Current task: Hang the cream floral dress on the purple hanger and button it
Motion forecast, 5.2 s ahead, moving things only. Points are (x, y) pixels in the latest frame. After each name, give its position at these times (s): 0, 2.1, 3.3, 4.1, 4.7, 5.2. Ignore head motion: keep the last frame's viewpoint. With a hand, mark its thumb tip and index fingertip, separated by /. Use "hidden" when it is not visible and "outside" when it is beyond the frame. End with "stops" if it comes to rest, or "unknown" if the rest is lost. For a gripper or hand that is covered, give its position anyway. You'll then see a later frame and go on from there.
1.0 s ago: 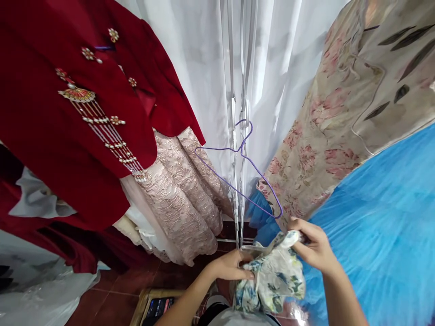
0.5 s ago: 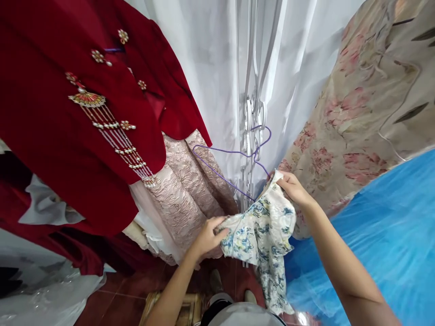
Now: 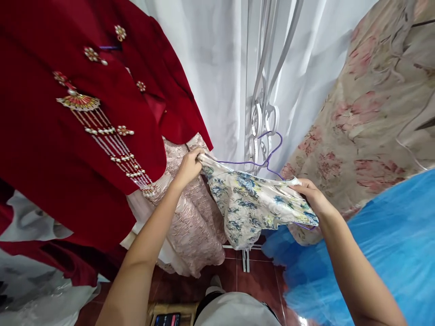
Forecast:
cream floral dress: (248, 204) hidden (256, 229) (251, 215) (252, 205) (260, 220)
right hand: (287, 188)/(287, 193) (288, 271)/(281, 278) (256, 217)/(259, 224) (256, 230)/(260, 239) (258, 199)/(258, 213) (256, 187)/(254, 196)

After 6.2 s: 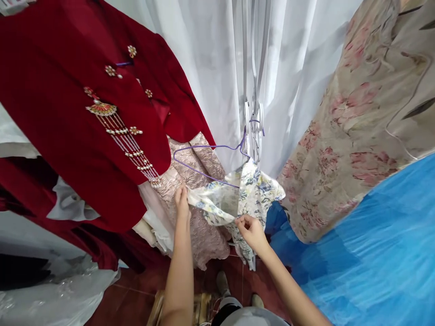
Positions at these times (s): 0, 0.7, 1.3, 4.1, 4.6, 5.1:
cream floral dress: (243, 204) (271, 245) (246, 212) (224, 204) (224, 208) (245, 214)
purple wire hanger: (228, 158) (228, 158) (228, 158) hidden hidden (258, 160)
left hand: (187, 186)/(191, 190) (254, 238)/(255, 240) (198, 202)/(200, 202) unknown
right hand: (236, 222)/(239, 225) (296, 208)/(297, 214) (268, 173)/(271, 177) (221, 210)/(220, 215) (223, 215)/(224, 223) (267, 209)/(270, 205)

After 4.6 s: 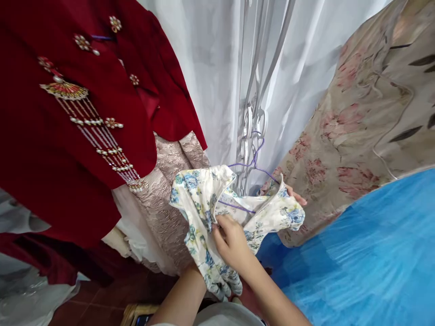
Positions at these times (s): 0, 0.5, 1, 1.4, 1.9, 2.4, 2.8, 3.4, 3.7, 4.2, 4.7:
cream floral dress: (217, 217) (237, 222) (240, 211) (231, 206) (237, 204) (245, 208) (258, 225) (239, 206) (232, 207) (237, 258) (293, 310)
right hand: (216, 225)/(217, 234) (262, 218)/(264, 213) (249, 219)/(250, 221) (242, 223)/(244, 233) (232, 213)/(232, 227) (256, 177)/(253, 188) (265, 188)/(261, 197) (241, 209)/(245, 219) (230, 221)/(235, 229) (232, 251)/(231, 233) (305, 260)/(292, 257)

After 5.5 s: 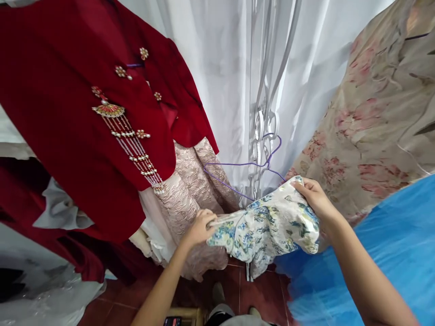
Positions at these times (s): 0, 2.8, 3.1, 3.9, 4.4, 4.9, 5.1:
cream floral dress: (266, 228) (248, 215) (255, 211) (263, 212) (269, 212) (250, 217) (247, 258)
left hand: (213, 226)/(217, 225) (209, 234)/(220, 227) (253, 240)/(254, 241) (244, 212)/(248, 208) (235, 159)/(236, 159) (198, 206)/(202, 207) (243, 231)/(247, 233)
right hand: (288, 184)/(288, 190) (253, 225)/(256, 234) (252, 234)/(253, 246) (264, 182)/(263, 191) (257, 198)/(261, 208) (246, 233)/(248, 229) (239, 258)/(238, 243)

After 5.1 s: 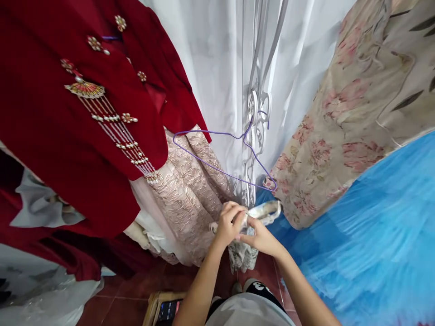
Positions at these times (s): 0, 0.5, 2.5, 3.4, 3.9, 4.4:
cream floral dress: (245, 235) (274, 250) hidden hidden (245, 195) (249, 201)
purple wire hanger: (235, 152) (235, 152) hidden hidden (268, 152) (268, 152)
left hand: (239, 212)/(243, 214) (247, 240)/(249, 242) unknown
right hand: (237, 237)/(236, 224) (294, 205)/(296, 206) unknown

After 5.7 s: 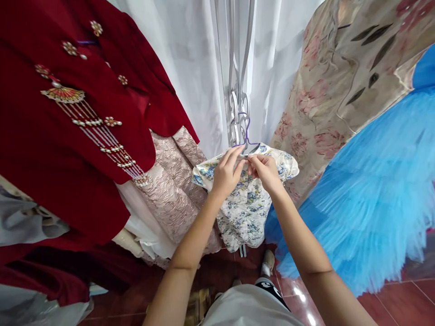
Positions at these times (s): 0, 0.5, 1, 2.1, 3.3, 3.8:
cream floral dress: (245, 195) (244, 188) (235, 192) (258, 230) (242, 184) hidden
left hand: (242, 164)/(245, 156) (231, 139)/(234, 142) (171, 170)/(172, 173) (237, 228)/(235, 233) (217, 168)/(222, 167) unknown
right hand: (247, 156)/(247, 166) (243, 171)/(244, 181) (231, 207)/(235, 216) (284, 188)/(278, 188) unknown

